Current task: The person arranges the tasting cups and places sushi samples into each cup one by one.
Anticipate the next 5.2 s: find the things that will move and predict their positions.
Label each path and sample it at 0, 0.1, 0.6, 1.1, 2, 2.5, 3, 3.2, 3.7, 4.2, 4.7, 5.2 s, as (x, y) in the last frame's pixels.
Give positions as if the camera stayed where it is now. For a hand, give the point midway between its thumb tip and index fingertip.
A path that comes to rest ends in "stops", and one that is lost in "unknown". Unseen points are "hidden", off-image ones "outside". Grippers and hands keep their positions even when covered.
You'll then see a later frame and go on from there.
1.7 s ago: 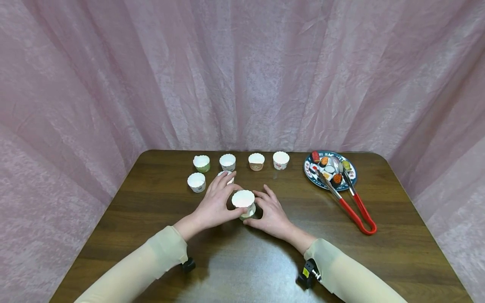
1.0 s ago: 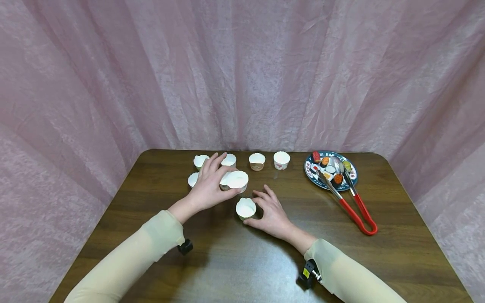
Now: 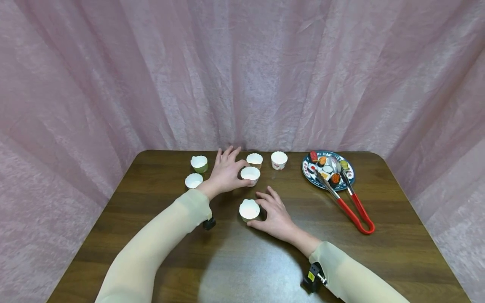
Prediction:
green paper cup: (249, 211) (249, 211) (249, 211) (251, 211) (274, 197) (280, 184) stops
left hand: (248, 174) (249, 175) (251, 178) (239, 163) (209, 197) (213, 213) unknown
right hand: (248, 213) (248, 213) (249, 214) (249, 213) (273, 199) (279, 185) (280, 184) (280, 185) (281, 185) (281, 187) (290, 194) (326, 190)

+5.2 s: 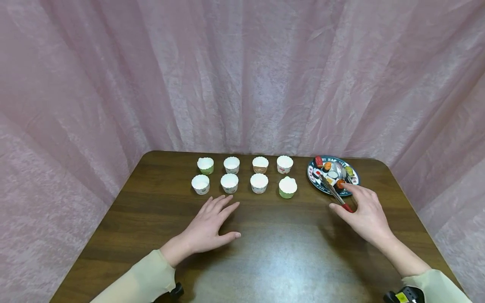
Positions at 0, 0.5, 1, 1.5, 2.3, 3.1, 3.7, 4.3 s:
metal tongs with red handles: (349, 199) (349, 199) (350, 201) (351, 201) (355, 195) (364, 172) (356, 164) (349, 161)
left hand: (237, 217) (264, 227) (280, 234) (286, 236) unknown
right hand: (333, 194) (352, 197) (351, 202) (348, 204) (354, 201) (362, 177) (354, 167) (350, 170)

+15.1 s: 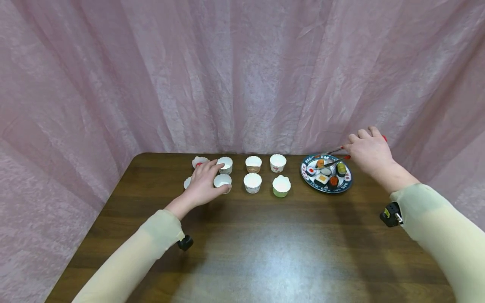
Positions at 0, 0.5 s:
left hand: (224, 174) (217, 164)
right hand: (348, 151) (334, 148)

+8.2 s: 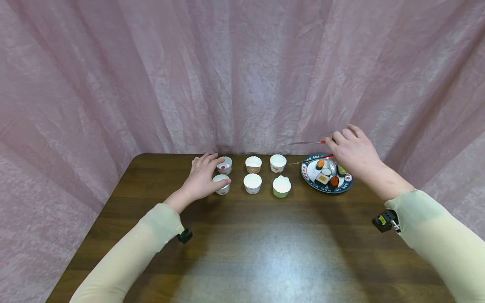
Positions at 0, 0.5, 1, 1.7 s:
metal tongs with red handles: (325, 150) (342, 151) (351, 150) (352, 146)
left hand: (225, 169) (232, 171) (239, 168) (245, 163)
right hand: (327, 146) (344, 147) (352, 146) (351, 142)

